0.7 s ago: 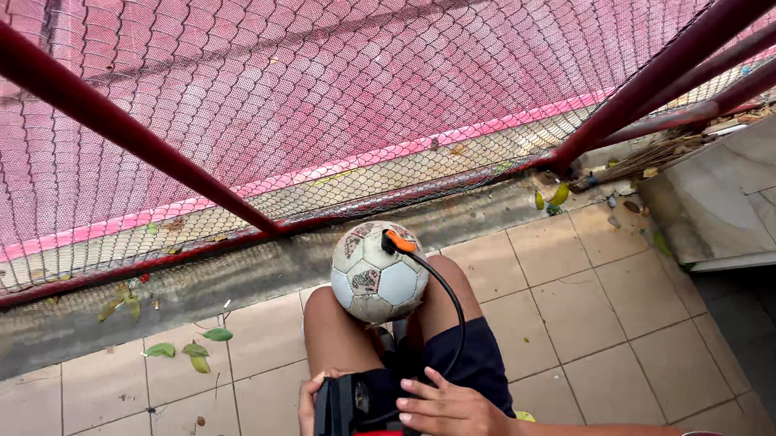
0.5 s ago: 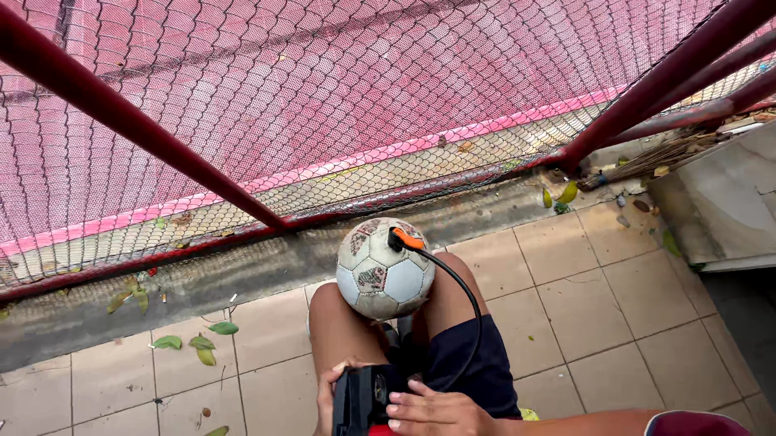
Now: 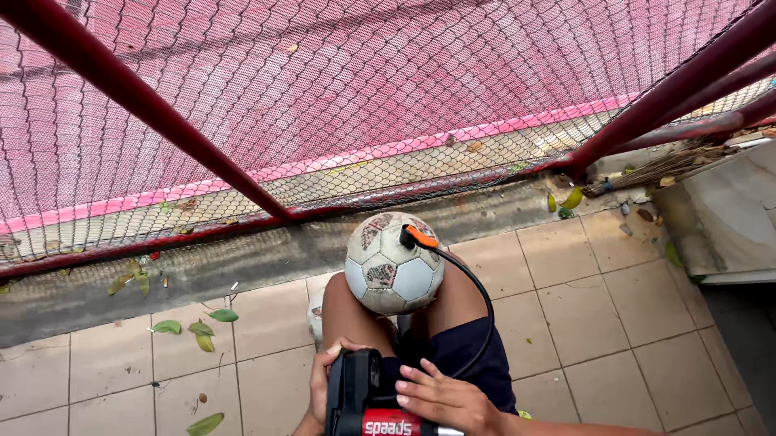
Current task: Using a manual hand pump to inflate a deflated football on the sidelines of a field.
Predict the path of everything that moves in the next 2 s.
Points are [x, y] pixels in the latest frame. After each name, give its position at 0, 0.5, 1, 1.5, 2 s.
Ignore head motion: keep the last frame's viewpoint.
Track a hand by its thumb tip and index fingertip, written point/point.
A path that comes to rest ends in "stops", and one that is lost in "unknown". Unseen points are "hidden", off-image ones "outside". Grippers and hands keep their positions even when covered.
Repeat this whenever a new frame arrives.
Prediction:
red and black hand pump with hose: [383, 411] [396, 423] [405, 421] [388, 424] [387, 433]
left hand: [335, 350]/[353, 354] [348, 352]/[363, 360] [355, 351]/[376, 354] [340, 352]/[361, 356] [338, 355]/[365, 360]
right hand: [428, 432]/[399, 404] outside/[409, 402] outside/[426, 406] outside/[425, 401] outside/[416, 417]

